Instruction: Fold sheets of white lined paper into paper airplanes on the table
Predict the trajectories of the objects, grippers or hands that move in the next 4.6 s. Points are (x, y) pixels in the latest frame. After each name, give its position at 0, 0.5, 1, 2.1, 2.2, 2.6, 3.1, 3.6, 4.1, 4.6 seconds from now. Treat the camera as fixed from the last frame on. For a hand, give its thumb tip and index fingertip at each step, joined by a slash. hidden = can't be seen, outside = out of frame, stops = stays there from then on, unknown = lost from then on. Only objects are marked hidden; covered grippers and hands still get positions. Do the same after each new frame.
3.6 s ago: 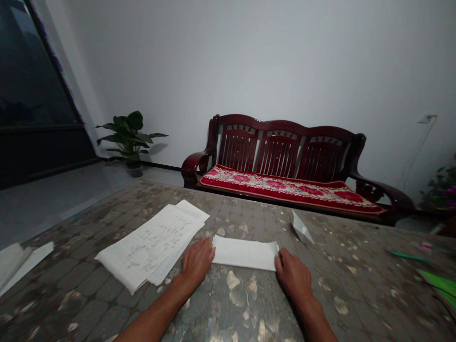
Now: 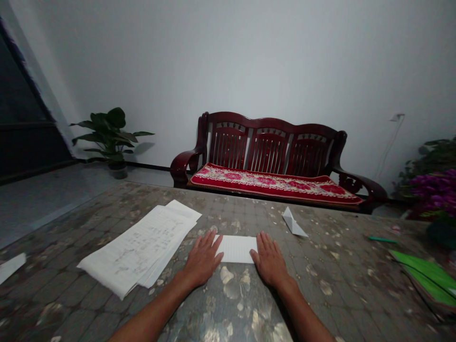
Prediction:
left hand: (219, 254)/(221, 237) (203, 252)/(206, 236) (243, 291)/(243, 258) (233, 265)/(242, 253) (230, 267)/(240, 256) (231, 261)/(232, 265) (232, 255)/(227, 259) (232, 253)/(227, 259) (229, 253)/(227, 252) (230, 255)/(232, 239)
right hand: (253, 250)/(258, 236) (277, 252)/(277, 239) (263, 244)/(258, 232) (265, 253)/(259, 265) (264, 260)/(260, 253) (249, 259)/(248, 264) (249, 247)/(249, 250) (249, 247)/(252, 252) (249, 247)/(252, 251) (249, 247)/(250, 234)

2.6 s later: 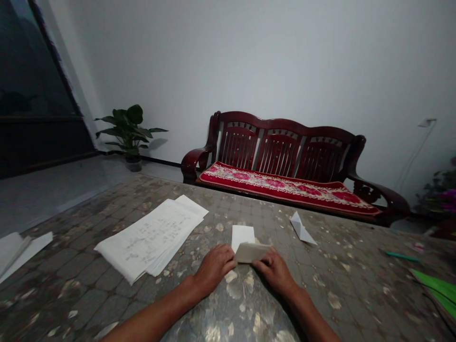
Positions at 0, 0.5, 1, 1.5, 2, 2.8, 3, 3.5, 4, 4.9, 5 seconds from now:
left hand: (236, 260)/(236, 264) (237, 254)/(231, 258) (236, 252)/(232, 258) (234, 252)/(232, 251) (234, 254)/(237, 238) (243, 253)/(242, 235) (242, 257)/(240, 234) (240, 253)/(240, 234) (240, 260)/(240, 235) stops
right hand: (254, 260)/(252, 265) (255, 248)/(254, 252) (254, 248)/(257, 254) (254, 248)/(257, 252) (254, 248)/(256, 235) (253, 249)/(252, 237) (254, 250)/(253, 237) (249, 254)/(253, 238) (246, 253)/(249, 236) (241, 249)/(242, 233) (243, 248)/(244, 233)

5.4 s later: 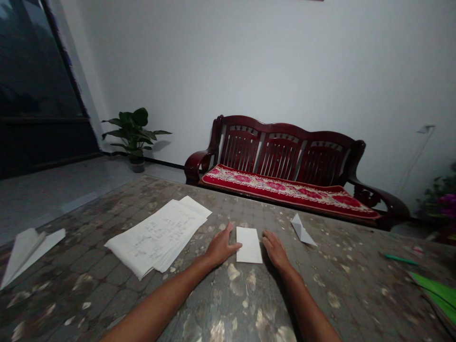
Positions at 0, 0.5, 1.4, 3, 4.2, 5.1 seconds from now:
sheet of white lined paper: (249, 245) (252, 244) (245, 254) (246, 256) (243, 238) (239, 247)
left hand: (237, 245)/(233, 222) (242, 245)/(246, 234) (238, 245)/(243, 246) unknown
right hand: (265, 239)/(263, 233) (272, 237)/(264, 233) (266, 251)/(257, 246) (260, 254)/(261, 227) (264, 236)/(263, 225) (265, 255)/(258, 236)

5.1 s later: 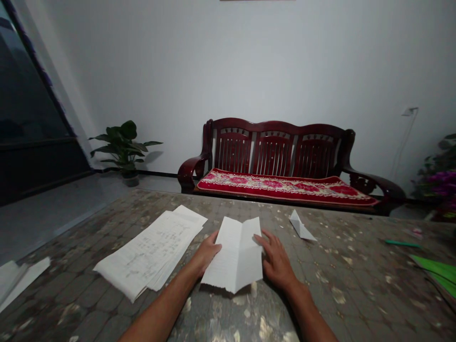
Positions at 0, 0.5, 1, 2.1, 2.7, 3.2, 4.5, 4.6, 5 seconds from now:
sheet of white lined paper: (237, 253) (247, 256) (243, 244) (242, 241) stops
left hand: (226, 249)/(228, 231) (216, 252)/(231, 235) (223, 252)/(227, 254) (222, 246)/(217, 250) (223, 244)/(227, 239) (236, 251)/(240, 239) (230, 251)/(233, 235) (226, 251)/(229, 235) (226, 240)/(220, 228)
right hand: (265, 257)/(256, 239) (261, 258)/(255, 255) (263, 254)/(260, 254) (266, 250)/(264, 237) (265, 252)/(261, 241) (265, 252)/(261, 242) (243, 265)/(247, 245) (251, 261)/(254, 243) (259, 254)/(263, 239)

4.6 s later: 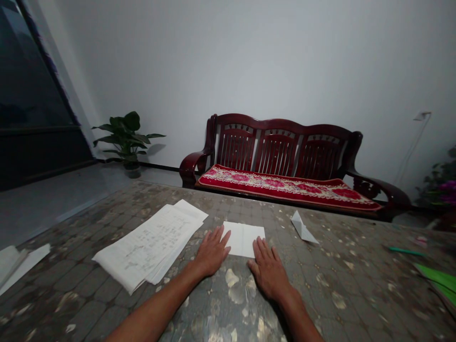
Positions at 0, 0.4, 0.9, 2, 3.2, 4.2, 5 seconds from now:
left hand: (225, 249)/(229, 233) (225, 238)/(220, 225) (231, 238)/(231, 232) (225, 250)/(232, 242) (213, 268)/(229, 261) (213, 267)/(228, 261) (219, 268)/(232, 261)
right hand: (250, 261)/(254, 242) (259, 254)/(263, 239) (259, 253)/(263, 238) (253, 258)/(245, 255) (247, 253)/(253, 265) (247, 250)/(249, 254) (247, 249)/(249, 254)

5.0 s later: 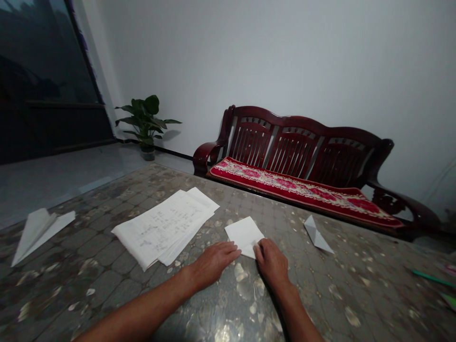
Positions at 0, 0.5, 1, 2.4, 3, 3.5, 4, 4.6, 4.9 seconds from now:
sheet of white lined paper: (245, 237) (245, 235) (245, 236) (245, 237) (242, 245) (242, 250) (246, 255) (249, 255) (250, 253)
left hand: (228, 260)/(242, 255) (233, 259)/(242, 254) (238, 257)/(240, 257) (240, 272)/(251, 262) (237, 289)/(249, 267) (240, 276)/(241, 276) (254, 284)/(249, 284) (249, 269)/(248, 273) (248, 264)/(247, 268)
right hand: (257, 246)/(259, 251) (258, 245)/(259, 250) (260, 246)/(260, 243) (268, 239)/(273, 228) (262, 256)/(251, 255) (263, 267)/(252, 256) (267, 281)/(257, 262) (264, 279)/(258, 275) (264, 277)/(258, 275)

